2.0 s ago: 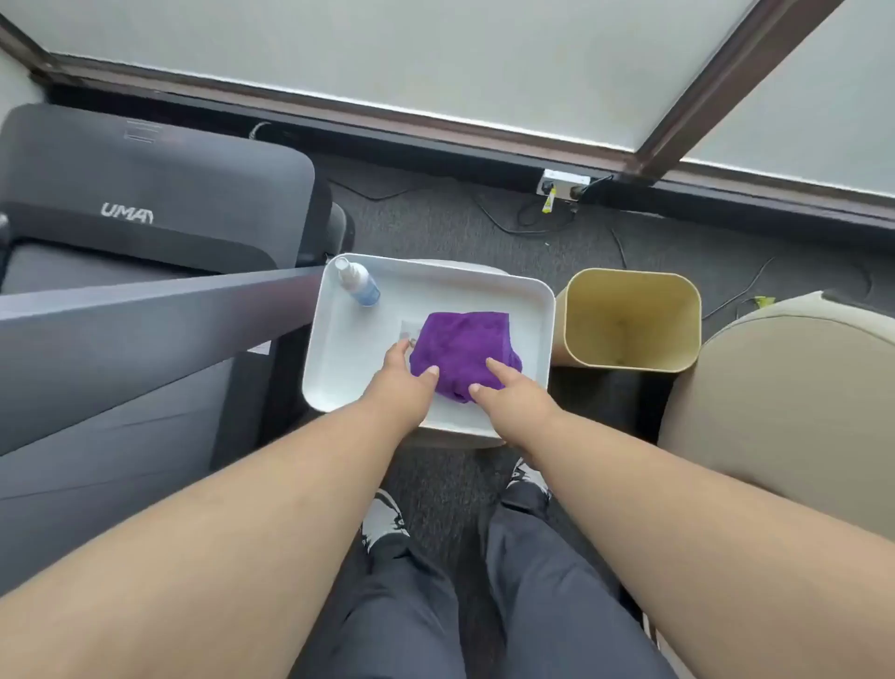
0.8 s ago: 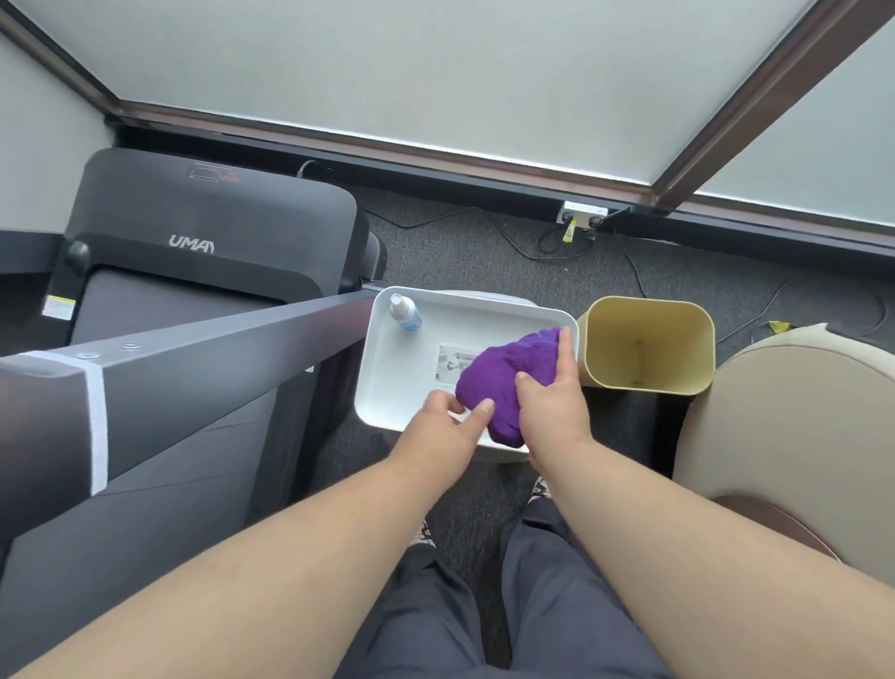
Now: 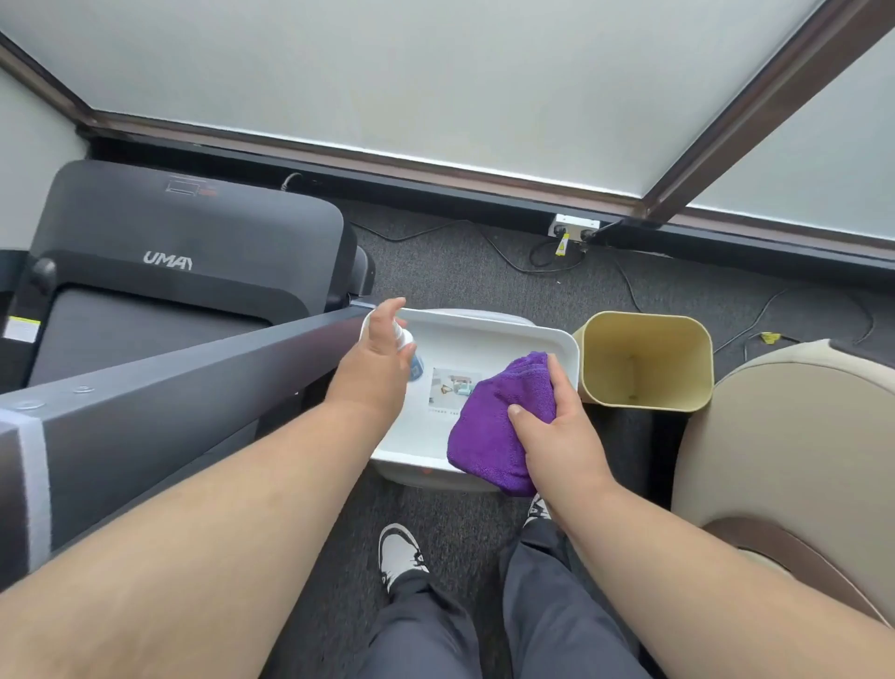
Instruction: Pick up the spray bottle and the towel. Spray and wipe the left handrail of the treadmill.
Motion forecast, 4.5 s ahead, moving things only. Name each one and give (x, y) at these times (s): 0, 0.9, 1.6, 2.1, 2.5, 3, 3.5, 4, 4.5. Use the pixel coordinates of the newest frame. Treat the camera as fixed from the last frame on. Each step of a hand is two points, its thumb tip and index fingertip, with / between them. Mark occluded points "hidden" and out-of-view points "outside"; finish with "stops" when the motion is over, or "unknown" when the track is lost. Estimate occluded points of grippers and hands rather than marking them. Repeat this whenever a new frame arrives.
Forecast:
purple towel: (501, 423) (589, 402) hidden hidden hidden hidden hidden hidden hidden
small white spray bottle with blue label: (406, 353) (570, 381) hidden hidden hidden hidden hidden hidden hidden
left hand: (403, 344)/(397, 301) (617, 320)/(515, 69) unknown
right hand: (513, 407)/(546, 352) (573, 366)/(620, 266) unknown

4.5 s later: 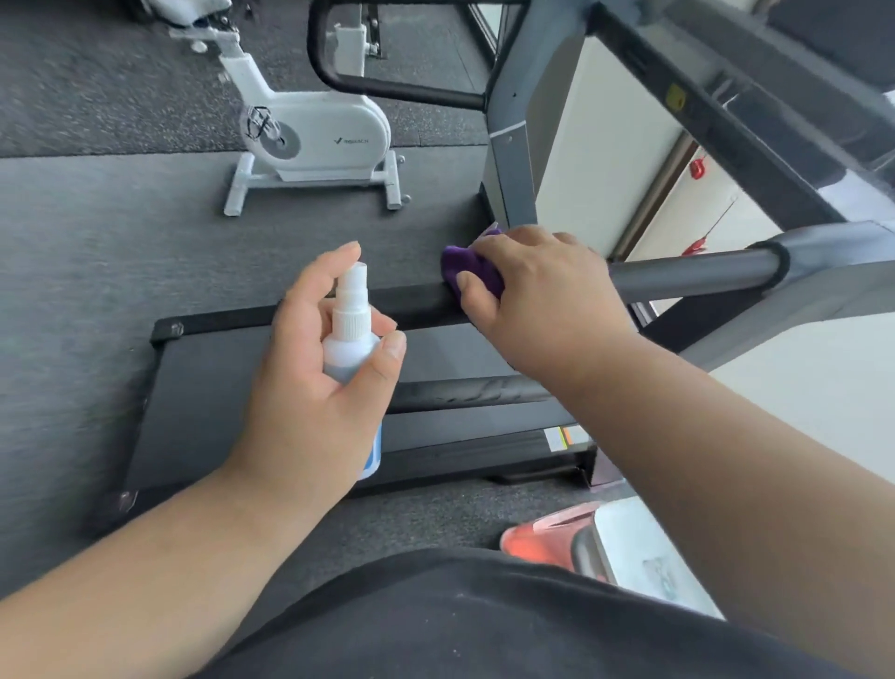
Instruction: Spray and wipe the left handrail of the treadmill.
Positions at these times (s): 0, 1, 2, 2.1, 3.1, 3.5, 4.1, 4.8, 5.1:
purple towel: (471, 269) (296, 304) (297, 331) (274, 327) (290, 322) (444, 297) (408, 283) (673, 253) (511, 272)
small white spray bottle with blue label: (352, 368) (113, 434) (82, 466) (86, 469) (170, 438) (177, 422) (369, 407) (547, 419) (420, 401)
left hand: (394, 341)/(365, 253) (161, 398)/(98, 332) (130, 431)/(81, 366) (137, 434)/(87, 368) (218, 420)/(176, 342) (229, 401)/(184, 320) (408, 398)/(396, 310) (567, 407)/(568, 324) (447, 380)/(438, 298)
right hand: (466, 270)/(474, 264) (240, 356)/(262, 344) (259, 393)/(257, 381) (247, 378)/(253, 364) (252, 411)/(254, 404) (445, 274)/(452, 255) (397, 317)/(419, 268) (655, 254)/(669, 238) (491, 281)/(512, 259)

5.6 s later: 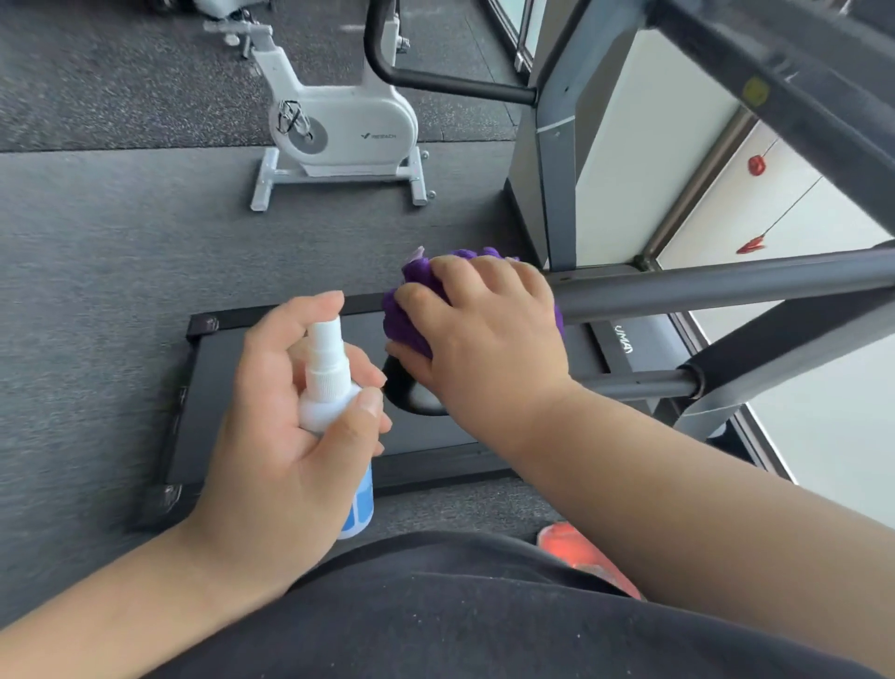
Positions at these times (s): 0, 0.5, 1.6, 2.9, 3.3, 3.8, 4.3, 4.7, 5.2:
purple towel: (434, 287) (421, 366) outside (796, 450) (683, 465) (609, 468) outside (766, 266) (793, 268)
small white spray bottle with blue label: (333, 420) (321, 430) (839, 270) (668, 284) (560, 290) (474, 306) (679, 352) (680, 384) (692, 403)
left hand: (368, 397)/(344, 302) (359, 417)/(345, 314) (848, 301)/(874, 241) (674, 311)/(683, 254) (574, 319)/(573, 257) (497, 338)/(486, 276) (712, 374)/(726, 294) (722, 396)/(700, 316) (735, 423)/(731, 335)
right hand: (401, 332)/(419, 299) (349, 447)/(357, 442) outside/(890, 370) (784, 469)/(776, 415) (672, 484)/(672, 427) (604, 480)/(601, 424) outside (810, 238)/(757, 222) (809, 261)/(813, 231)

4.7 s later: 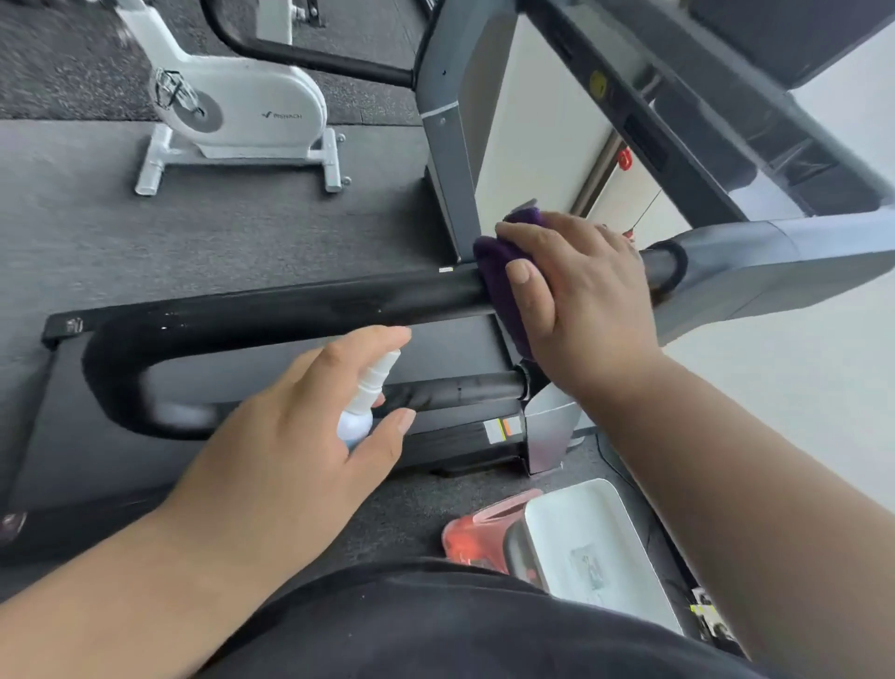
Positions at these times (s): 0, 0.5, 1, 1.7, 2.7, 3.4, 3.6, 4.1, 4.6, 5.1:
purple towel: (503, 273) (552, 273) (408, 279) (398, 293) (121, 313) (158, 368) (92, 342) (81, 311) (298, 311) (167, 307)
small white spray bottle with blue label: (358, 416) (342, 444) (284, 464) (179, 471) outside outside outside outside outside (143, 474)
left hand: (405, 427)/(395, 335) (397, 462)/(398, 361) (345, 478)/(336, 370) (253, 477)/(241, 382) outside outside outside outside (71, 487)/(19, 390) (214, 461)/(189, 367)
right hand: (522, 245)/(505, 223) (559, 267)/(573, 233) (389, 288)/(414, 253) (412, 247)/(405, 238) (59, 387)/(89, 379) (110, 457)/(120, 423) (80, 431)/(87, 407) (63, 378)/(76, 341) (291, 303)/(313, 254) (166, 376)/(134, 283)

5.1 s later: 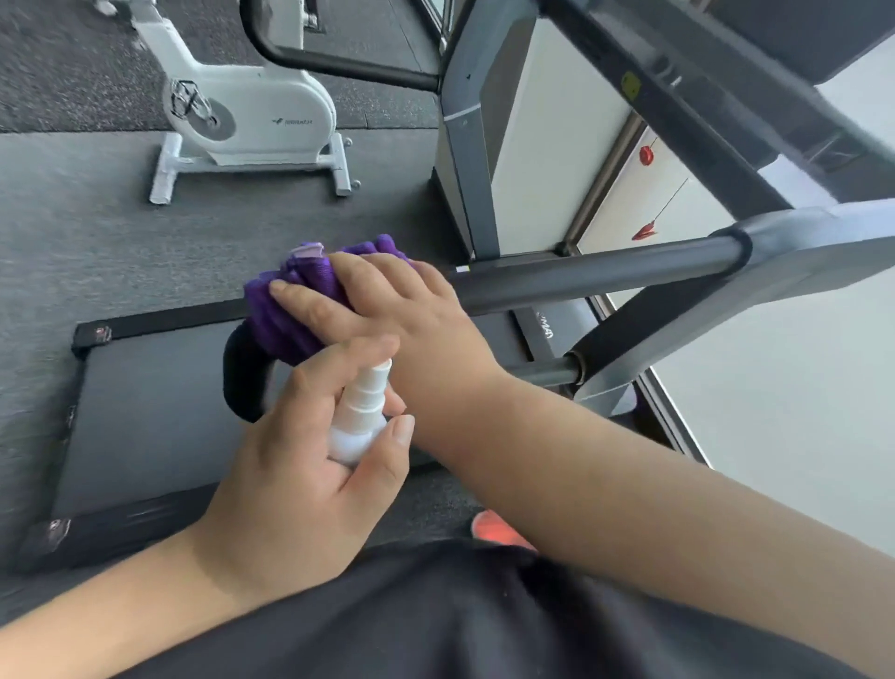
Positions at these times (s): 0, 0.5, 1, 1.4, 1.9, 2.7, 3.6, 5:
purple towel: (310, 297) (591, 258) (648, 258) (603, 260) (420, 286) (223, 320) (387, 308) (557, 441)
small white spray bottle with blue label: (357, 431) (520, 401) (650, 398) (577, 424) (432, 475) (9, 552) (145, 469) (344, 473)
left hand: (401, 422)/(394, 339) (543, 402)/(556, 317) (663, 400)/(685, 322) (591, 420)/(605, 341) (462, 455)/(464, 374) (99, 529)/(33, 455) (211, 452)/(180, 371) (372, 482)/(380, 422)
right hand: (311, 359)/(282, 275) (575, 306)/(586, 238) (642, 307)/(655, 223) (594, 308)/(600, 234) (417, 334)/(411, 255) (222, 361)/(228, 316) (374, 328)/(391, 263) (587, 410)/(582, 395)

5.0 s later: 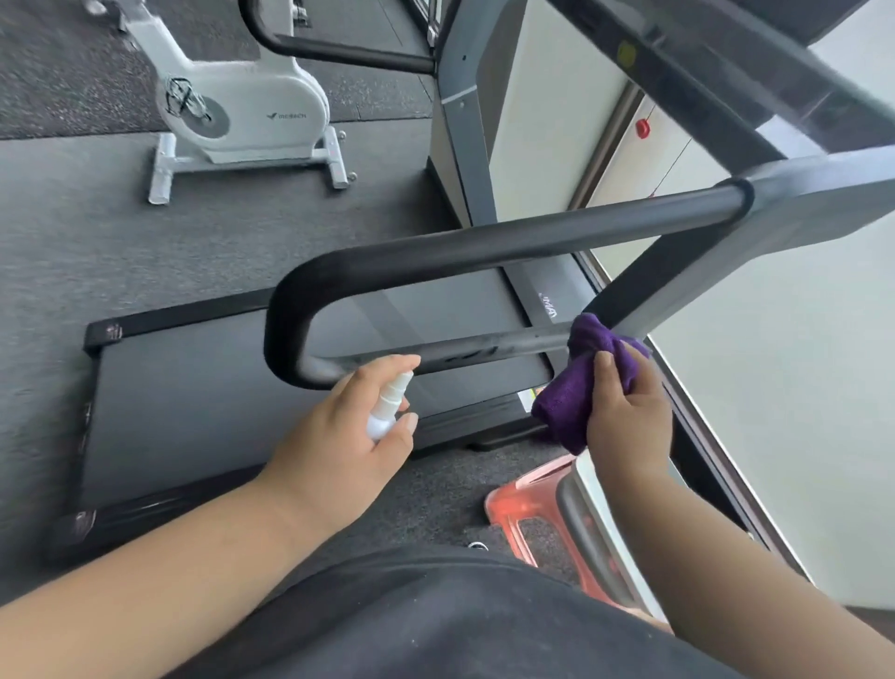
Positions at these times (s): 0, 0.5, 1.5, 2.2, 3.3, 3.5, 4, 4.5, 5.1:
purple towel: (578, 385) (539, 339) (402, 362) (323, 357) (435, 349) (474, 345) (454, 342) (487, 327) (320, 345)
small white spray bottle with blue label: (385, 414) (413, 392) (311, 440) (309, 435) (340, 433) (340, 428) (402, 391) (407, 388) (322, 420)
left hand: (410, 424)/(415, 366) (430, 395)/(434, 345) (334, 442)/(322, 387) (329, 433)/(327, 375) (364, 433)/(372, 377) (364, 435)/(375, 375) (420, 401)/(435, 348) (425, 399)/(443, 344) (342, 428)/(352, 369)
right hand: (604, 354)/(599, 340) (536, 391)/(532, 314) (407, 401)/(398, 347) (312, 396)/(306, 321) (447, 378)/(430, 321) (476, 378)/(465, 323) (449, 359)/(448, 334) (475, 338)/(475, 331) (319, 375)/(311, 337)

